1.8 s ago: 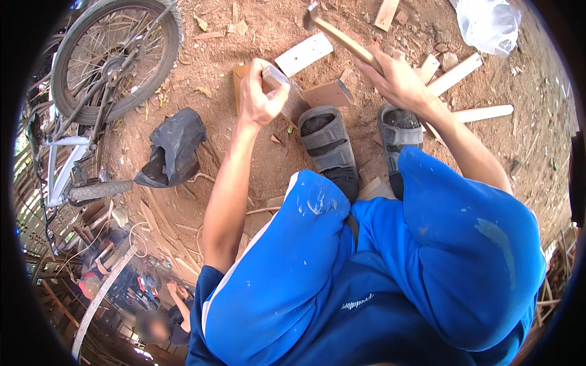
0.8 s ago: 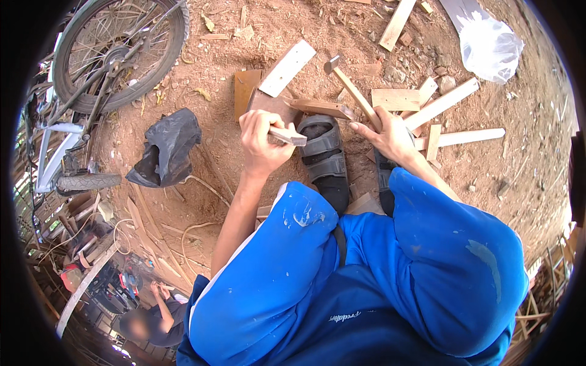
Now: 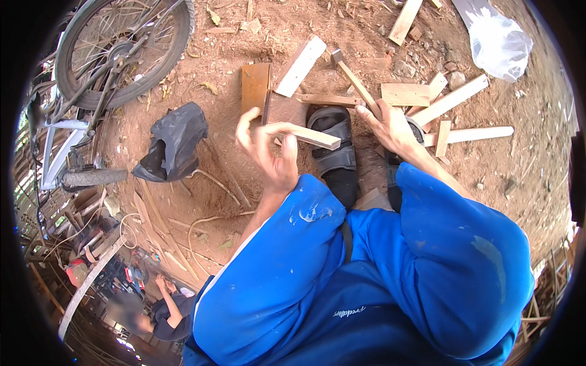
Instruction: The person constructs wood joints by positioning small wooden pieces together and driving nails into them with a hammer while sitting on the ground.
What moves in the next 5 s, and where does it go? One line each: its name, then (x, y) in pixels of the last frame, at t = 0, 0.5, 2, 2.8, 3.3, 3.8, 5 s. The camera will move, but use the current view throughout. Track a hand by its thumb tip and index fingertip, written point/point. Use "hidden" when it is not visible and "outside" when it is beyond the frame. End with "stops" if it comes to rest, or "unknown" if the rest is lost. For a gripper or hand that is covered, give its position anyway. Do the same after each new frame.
hammer with wooden handle: (361, 89) (363, 87) (401, 75) (419, 63) (381, 82) (381, 90) (400, 85)
brown board with nailed-on wooden legs: (284, 112) (283, 110) (318, 43) (317, 53) (305, 59) (297, 56) (256, 86)
short reddish plank with nail holes: (328, 100) (330, 101) (351, 67) (349, 70) (335, 71) (330, 67) (282, 95)
left hand: (299, 137)/(277, 123) (311, 123)/(312, 127) (312, 66)/(295, 26) (316, 75)/(293, 37) (304, 77)/(275, 44) (304, 79)/(270, 48) (274, 109)/(236, 92)
right hand: (357, 111)/(376, 118) (365, 112)/(379, 115) (421, 108)/(427, 110) (417, 109)/(423, 107) (402, 113)/(411, 115) (405, 122)/(410, 116) (403, 118)/(413, 124)

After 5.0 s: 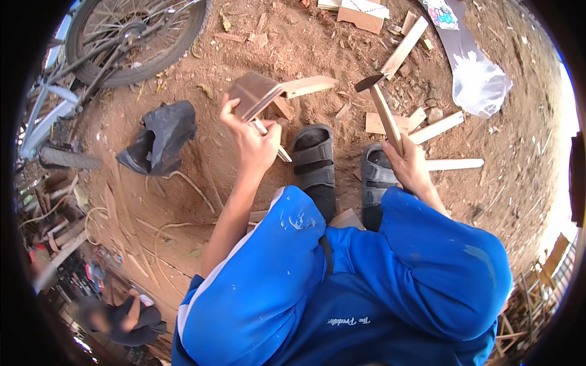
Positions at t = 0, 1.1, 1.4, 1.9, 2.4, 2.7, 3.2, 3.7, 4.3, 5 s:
hammer with wooden handle: (385, 114) (377, 110) (377, 91) (362, 87) (357, 83) (380, 84) (390, 107) (392, 114) (401, 106) (369, 139)
brown board with nailed-on wooden legs: (258, 95) (278, 98) (280, 103) (279, 106) (275, 108) (301, 100) (306, 113) (302, 110) (289, 69) (303, 73)
short reddish plank with nail holes: (280, 108) (309, 118) (313, 116) (317, 115) (316, 117) (347, 96) (352, 117) (348, 126) (324, 89) (321, 111)
left hand: (270, 120)/(239, 97) (280, 58)/(276, 57) (267, 69)/(267, 72) (258, 79)/(252, 70) (256, 94)/(247, 81) (299, 119)/(288, 87) (298, 136)/(299, 108) (298, 143)/(290, 128) (281, 86)/(283, 95) (287, 90)/(287, 98)
right hand: (385, 144)/(393, 150) (383, 136)/(389, 146) (386, 121)/(388, 126) (368, 105)/(374, 111) (365, 103)/(371, 104) (374, 103)/(381, 107) (385, 117)/(381, 125) (379, 130)/(383, 129) (409, 127)/(404, 139) (389, 153)/(395, 156)

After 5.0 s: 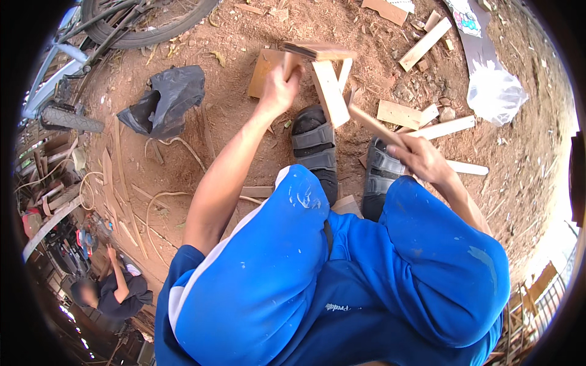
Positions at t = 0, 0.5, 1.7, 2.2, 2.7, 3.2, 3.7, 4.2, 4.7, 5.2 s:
hammer with wooden handle: (377, 126) (411, 101) (365, 139) (525, 93) (549, 103) (554, 118) (490, 61) (392, 116) (408, 112) (396, 125)
brown board with nailed-on wooden legs: (318, 53) (316, 56) (320, 51) (339, 53) (343, 55) (344, 59) (337, 55) (329, 62) (328, 73) (327, 81)
short reddish plank with nail holes: (331, 93) (335, 90) (330, 85) (340, 79) (343, 76) (347, 78) (353, 135) stops
left hand: (299, 68)/(297, 76) (301, 71)/(299, 78) (306, 69)/(307, 79) (325, 75)/(318, 71) (331, 77)/(322, 72) (332, 80)/(324, 76) (326, 68)/(318, 69) (313, 79)/(311, 85) (308, 87)/(314, 89) (319, 60)/(298, 69)
right hand: (396, 143)/(401, 148) (427, 130)/(413, 143) (380, 156)/(385, 159) (495, 126)/(471, 133) (522, 115)/(491, 109) (513, 120)/(487, 115) (476, 99)/(464, 115) (394, 138)/(402, 132) (408, 126)/(415, 130) (405, 135)/(416, 130)

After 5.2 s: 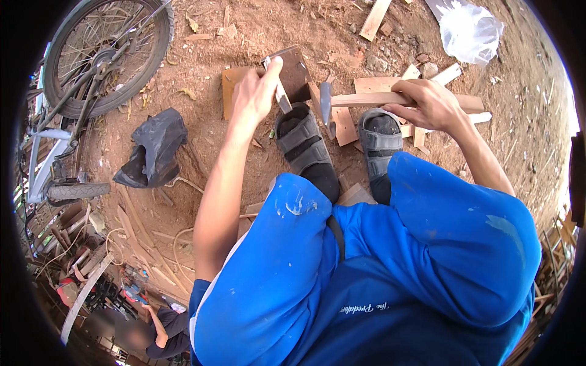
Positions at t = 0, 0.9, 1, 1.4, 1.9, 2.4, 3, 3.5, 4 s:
hammer with wooden handle: (377, 99) (373, 105) (376, 101) (383, 106) (383, 106) (383, 106) (383, 106) (362, 88) (334, 96)
brown board with nailed-on wooden legs: (293, 78) (292, 95) (291, 93) (292, 96) (295, 100) (289, 94) (288, 88) (278, 82) (278, 85)
left hand: (275, 61)/(262, 76) (277, 106)/(271, 85) (278, 105)/(272, 84) (284, 106)/(279, 87) (282, 113)/(276, 94) (287, 127)/(283, 122) (275, 90)/(271, 76) (257, 71)/(245, 64) (262, 72)/(252, 57)
right hand: (388, 107)/(399, 97) (382, 117)/(390, 107) (378, 107)/(386, 96) (310, 103)/(314, 104) (309, 106)/(310, 108) (312, 115)/(310, 112) (346, 87)/(349, 78) (371, 100)/(378, 96) (343, 106)/(344, 100)

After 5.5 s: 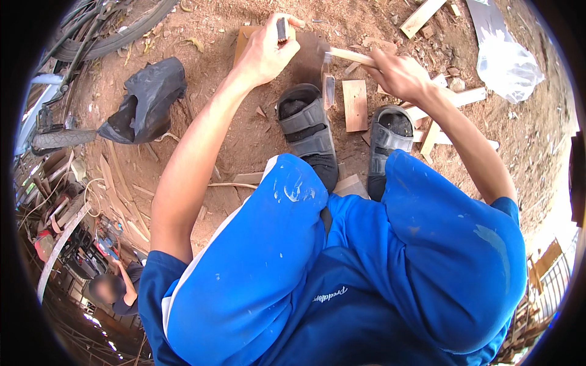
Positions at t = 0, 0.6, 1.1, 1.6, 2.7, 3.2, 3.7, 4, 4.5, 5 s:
hammer with wooden handle: (364, 60) (378, 61) (388, 89) (385, 80) (381, 78) (371, 77) (380, 94) (378, 77) (377, 63) (384, 69)
brown board with nailed-on wooden legs: (307, 59) (305, 60) (314, 59) (318, 57) (318, 52) (307, 51) (308, 52) (307, 52) (314, 52) (321, 54)
left hand: (295, 39)/(296, 25) (292, 35)/(297, 23) (311, 28)/(316, 22) (313, 31)/(316, 25) (305, 31)/(311, 20) (313, 22)/(321, 16) (316, 22)/(322, 19) (312, 22)/(319, 18) (320, 24)/(331, 22) (320, 26)/(331, 23)
right hand: (368, 68)/(379, 63) (376, 69)/(386, 59) (381, 97)/(384, 83) (378, 92)/(378, 78) (372, 85)/(376, 73) (362, 86)/(367, 77) (379, 103)/(384, 90) (376, 83)/(378, 69) (372, 71)/(376, 62) (377, 79)/(383, 72)

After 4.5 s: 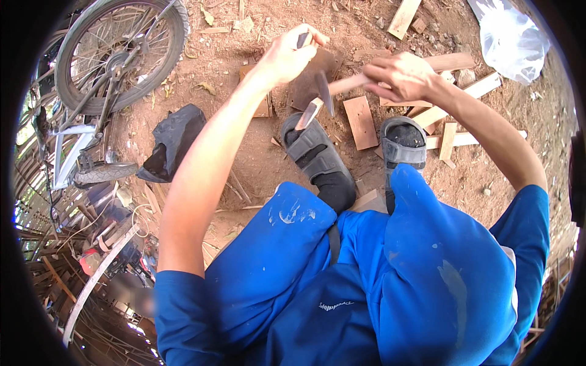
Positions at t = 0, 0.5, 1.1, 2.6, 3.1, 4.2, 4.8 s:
hammer with wooden handle: (371, 77) (378, 81) (382, 95) (382, 100) (387, 113) (393, 93) (399, 86)
brown board with nailed-on wooden legs: (309, 79) (316, 79) (318, 79) (317, 71) (335, 69) (340, 44) (342, 43)
left hand: (307, 50)/(318, 45) (308, 52)/(318, 45) (306, 51)/(319, 45) (318, 110)/(307, 95) (335, 64)/(325, 64) (332, 18)/(322, 26) (339, 18)/(330, 27)
right hand: (371, 84)/(375, 73) (378, 92)/(384, 82) (380, 104)/(385, 93) (383, 112)/(387, 103) (395, 129)/(398, 124) (393, 117)/(396, 115) (393, 112)/(397, 116)

